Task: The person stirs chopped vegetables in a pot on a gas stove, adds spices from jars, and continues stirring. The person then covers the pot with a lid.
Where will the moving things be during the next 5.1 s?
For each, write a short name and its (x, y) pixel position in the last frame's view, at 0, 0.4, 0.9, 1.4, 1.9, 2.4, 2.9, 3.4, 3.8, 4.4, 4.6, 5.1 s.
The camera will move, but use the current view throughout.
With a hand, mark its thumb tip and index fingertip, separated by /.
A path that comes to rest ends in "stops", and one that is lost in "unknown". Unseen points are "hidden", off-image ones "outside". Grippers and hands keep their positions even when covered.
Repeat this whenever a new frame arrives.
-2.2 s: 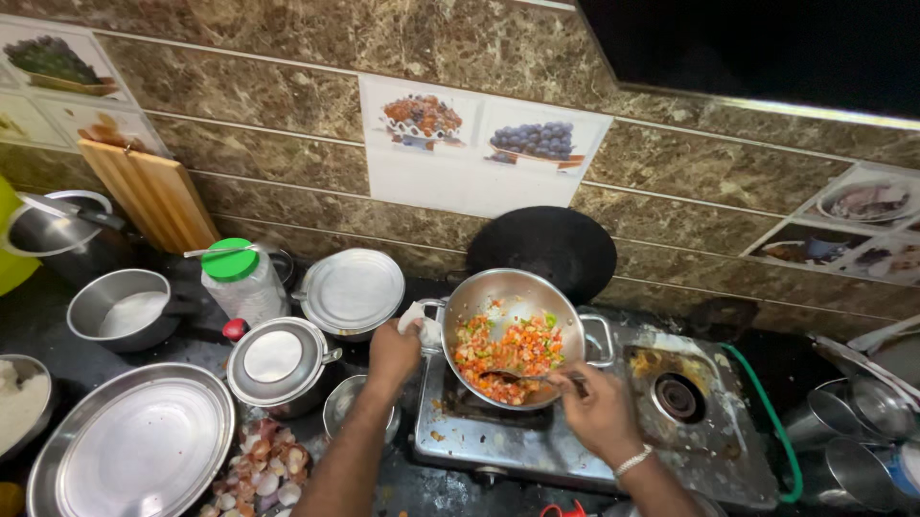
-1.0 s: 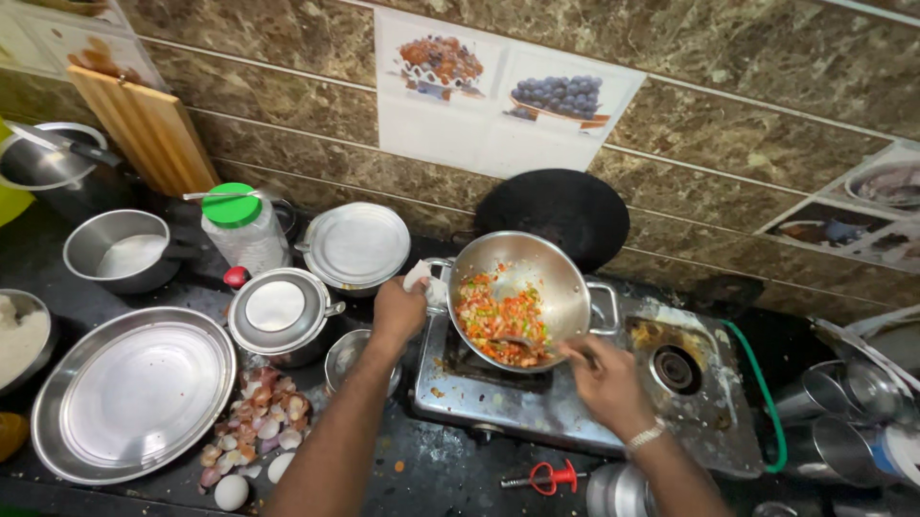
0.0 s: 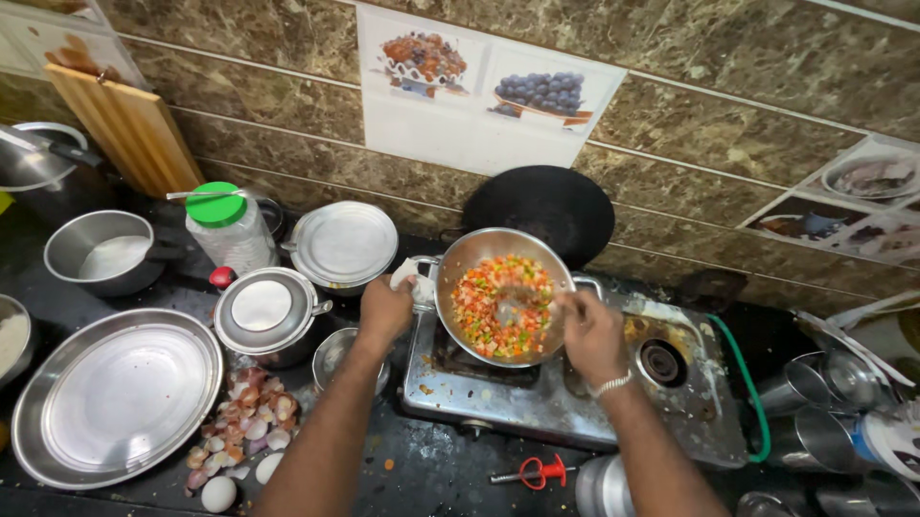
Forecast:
steel serving spoon: (546, 299) (523, 293) (573, 279) (537, 337) (545, 328) (504, 287) (573, 282) (533, 331) (580, 301) (524, 277) (531, 318) (511, 258)
white cloth rag: (411, 280) (409, 279) (410, 279) (394, 317) (421, 431) (392, 351) (399, 287) stops
left hand: (412, 278)/(407, 285) (409, 277)/(406, 282) (408, 277)/(404, 277) (394, 326)/(387, 317) (424, 434)/(415, 423) (395, 345)/(383, 348) (401, 274)/(384, 273) (405, 280)/(395, 280) (405, 282)/(399, 291) stops
right hand: (562, 301)/(564, 298) (555, 284)/(554, 285) (595, 271)/(597, 274) (561, 344)/(566, 347) (584, 336)/(580, 336) (531, 294)/(526, 285) (582, 275)/(582, 275) (564, 328)/(561, 326) (610, 284)/(610, 291) (548, 264)/(549, 269) (559, 313)/(558, 312) (521, 257)/(516, 256)

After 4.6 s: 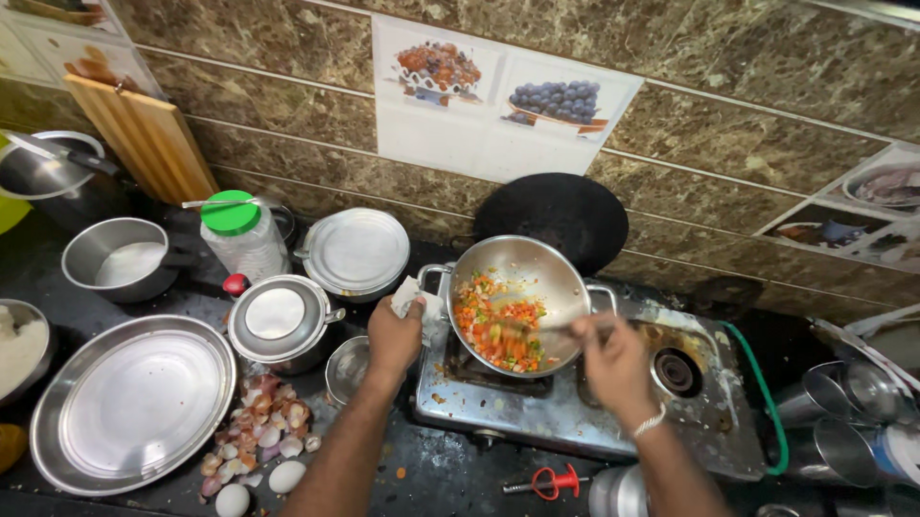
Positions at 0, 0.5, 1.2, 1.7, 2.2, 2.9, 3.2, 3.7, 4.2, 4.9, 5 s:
steel serving spoon: (546, 329) (524, 268) (581, 275) (550, 336) (565, 327) (539, 341) (524, 319) (583, 305) (561, 309) (579, 330) (573, 321)
white cloth rag: (413, 299) (412, 298) (411, 298) (409, 299) (410, 297) (403, 312) (438, 463) (421, 487) (399, 465) stops
left hand: (419, 300)/(410, 300) (420, 297)/(408, 297) (418, 300)/(408, 298) (418, 300)/(408, 298) (419, 299)/(409, 299) (415, 318)/(400, 311) (442, 474)/(433, 450) outside/(403, 507) (472, 484)/(458, 479) (487, 482)/(467, 487) (440, 502)/(430, 504)
right hand: (575, 324)/(573, 324) (536, 267)/(531, 266) (596, 271)/(597, 271) (577, 332)/(575, 329) (599, 317)/(600, 320) (569, 339)/(569, 332) (567, 307)/(568, 307) (601, 308)/(603, 309) (593, 326)/(592, 326) (608, 343)/(610, 339) (606, 335)/(608, 331)

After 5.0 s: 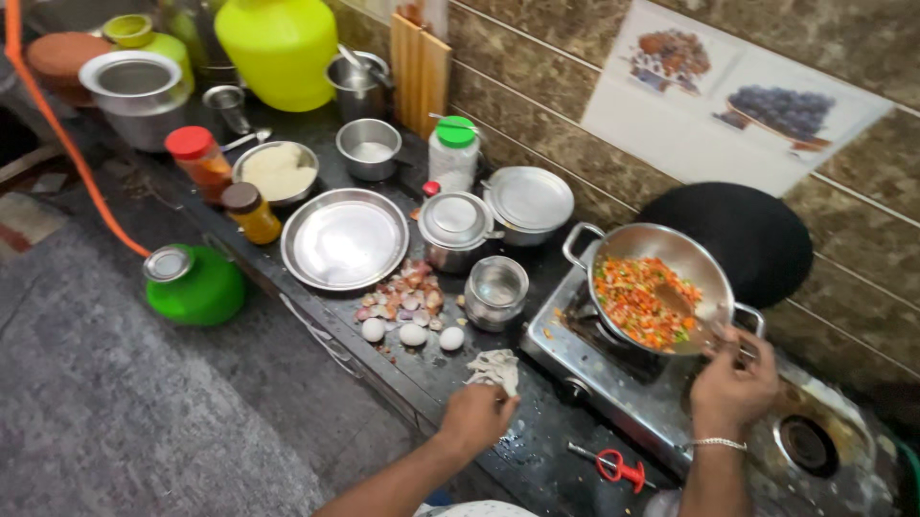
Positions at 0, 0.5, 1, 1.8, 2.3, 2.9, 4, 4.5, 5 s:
steel serving spoon: (699, 319) (672, 327) stops
yellow turmeric jar: (254, 217) (254, 217) (239, 211) (450, 345) (535, 355) (553, 372) (586, 270) (617, 227) (588, 200)
brown jar lid: (240, 197) (240, 197) (233, 196) (460, 348) (564, 354) (582, 378) (671, 387) hidden hidden
left hand: (518, 400)/(507, 401) (377, 320)/(373, 322) (252, 215)/(201, 193) (436, 360)/(469, 333) (536, 388)/(562, 356) (542, 388)/(574, 359) (598, 264)/(628, 230) (632, 220)/(664, 200) (639, 210)/(617, 160)

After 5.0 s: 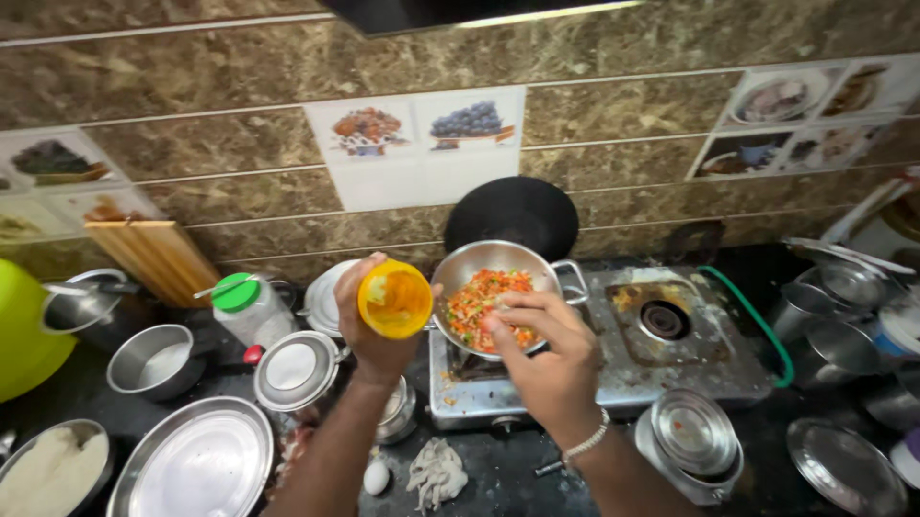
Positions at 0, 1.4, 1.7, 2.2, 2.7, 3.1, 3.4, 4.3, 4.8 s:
yellow turmeric jar: (394, 299) (462, 324) (452, 322) (445, 337) (445, 342) (453, 339) (457, 338) (441, 339) (439, 340)
small turmeric-stained spoon: (385, 294) hidden (492, 334) (467, 338) hidden hidden hidden hidden hidden
left hand: (435, 287)/(381, 269) (462, 334)/(457, 299) (458, 328)/(443, 296) (454, 346)/(436, 310) (454, 345)/(449, 317) (458, 348)/(459, 315) (454, 345)/(462, 316) (451, 347)/(440, 312) (444, 342)/(437, 314)
right hand: (492, 325)/(499, 316) (494, 340)/(493, 344) (508, 334)/(500, 342) (479, 341)/(487, 336) (466, 356)/(468, 341) (480, 354)/(483, 332) (486, 351)/(480, 324) (474, 344)/(470, 335) (460, 357)/(460, 340)

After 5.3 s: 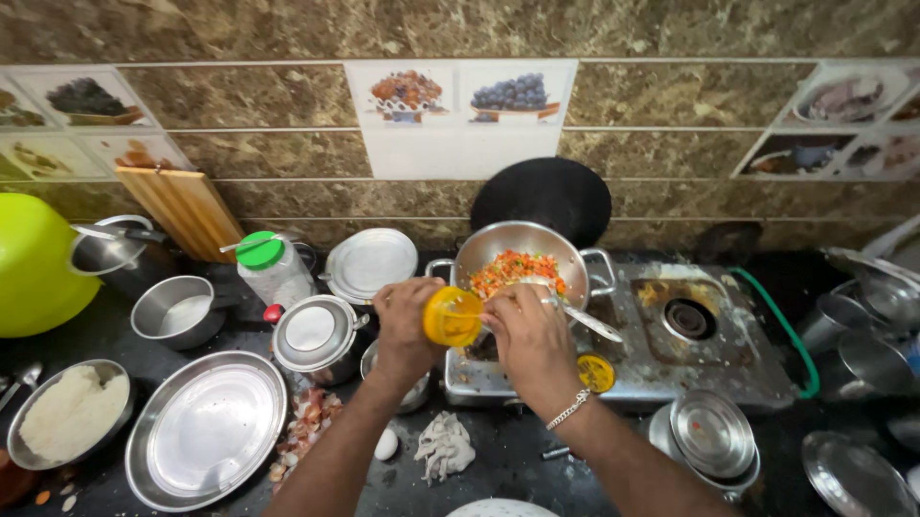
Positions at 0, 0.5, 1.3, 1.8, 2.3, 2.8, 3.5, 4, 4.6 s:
yellow turmeric jar: (448, 316) (467, 322) (460, 308) (471, 309) (436, 313) (441, 327) (490, 342) (551, 376) (536, 381)
brown jar lid: (594, 373) (594, 373) (594, 373) (594, 373) (594, 373) (590, 370) (586, 366) (557, 383) (544, 378)
small turmeric-stained spoon: (467, 314) (480, 311) (497, 307) (502, 305) (526, 269) (502, 294) (485, 351) hidden hidden
left hand: (457, 326)/(443, 285) (470, 339)/(456, 294) (470, 334)/(451, 283) (482, 338)/(464, 283) (462, 339)/(432, 287) (476, 352)/(440, 297) (512, 376)/(471, 323) (542, 420)/(542, 358) (522, 413)/(526, 353)
right hand: (486, 319)/(492, 314) (481, 331)/(474, 325) (522, 306)/(524, 300) (523, 306)/(525, 299) (546, 274)/(546, 268) (523, 294)/(526, 285) (568, 380)/(595, 357) (539, 415)/(541, 350) (531, 355)/(548, 379)

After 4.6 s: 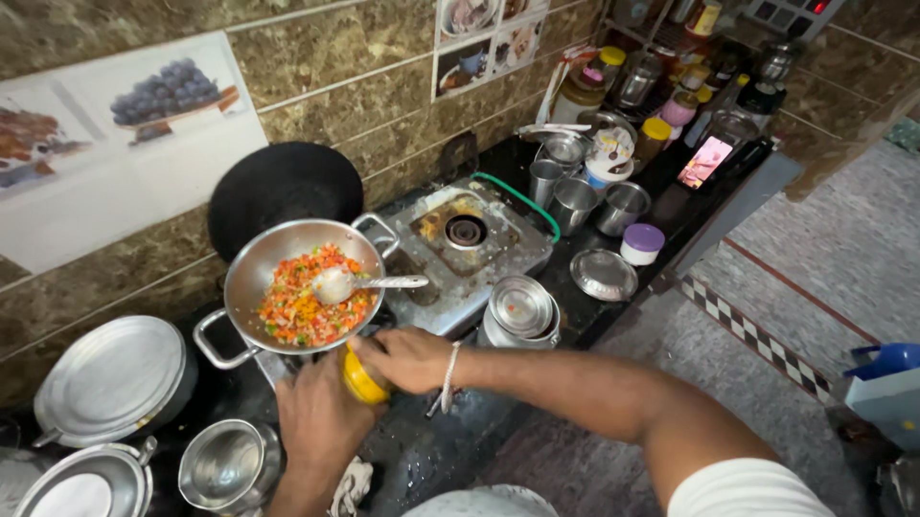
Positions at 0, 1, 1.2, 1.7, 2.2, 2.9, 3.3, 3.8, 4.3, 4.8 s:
yellow turmeric jar: (361, 376) (613, 240) (604, 233) hidden hidden hidden (569, 257) (569, 257) (569, 257) hidden
brown jar lid: (377, 362) (653, 217) (624, 214) hidden hidden hidden hidden hidden hidden hidden
red jar lid: hidden hidden hidden hidden hidden hidden outside outside (386, 343) (367, 395)
small orange-yellow spice spoon: hidden hidden hidden hidden hidden hidden hidden outside (209, 515) outside
left hand: (378, 404)/(349, 352) (356, 379)/(328, 370) (320, 394)/(296, 396) outside outside outside outside outside/(320, 482) outside/(191, 483) outside
right hand: (354, 350)/(384, 358) (624, 218)/(659, 205) (603, 217)/(627, 204) unknown

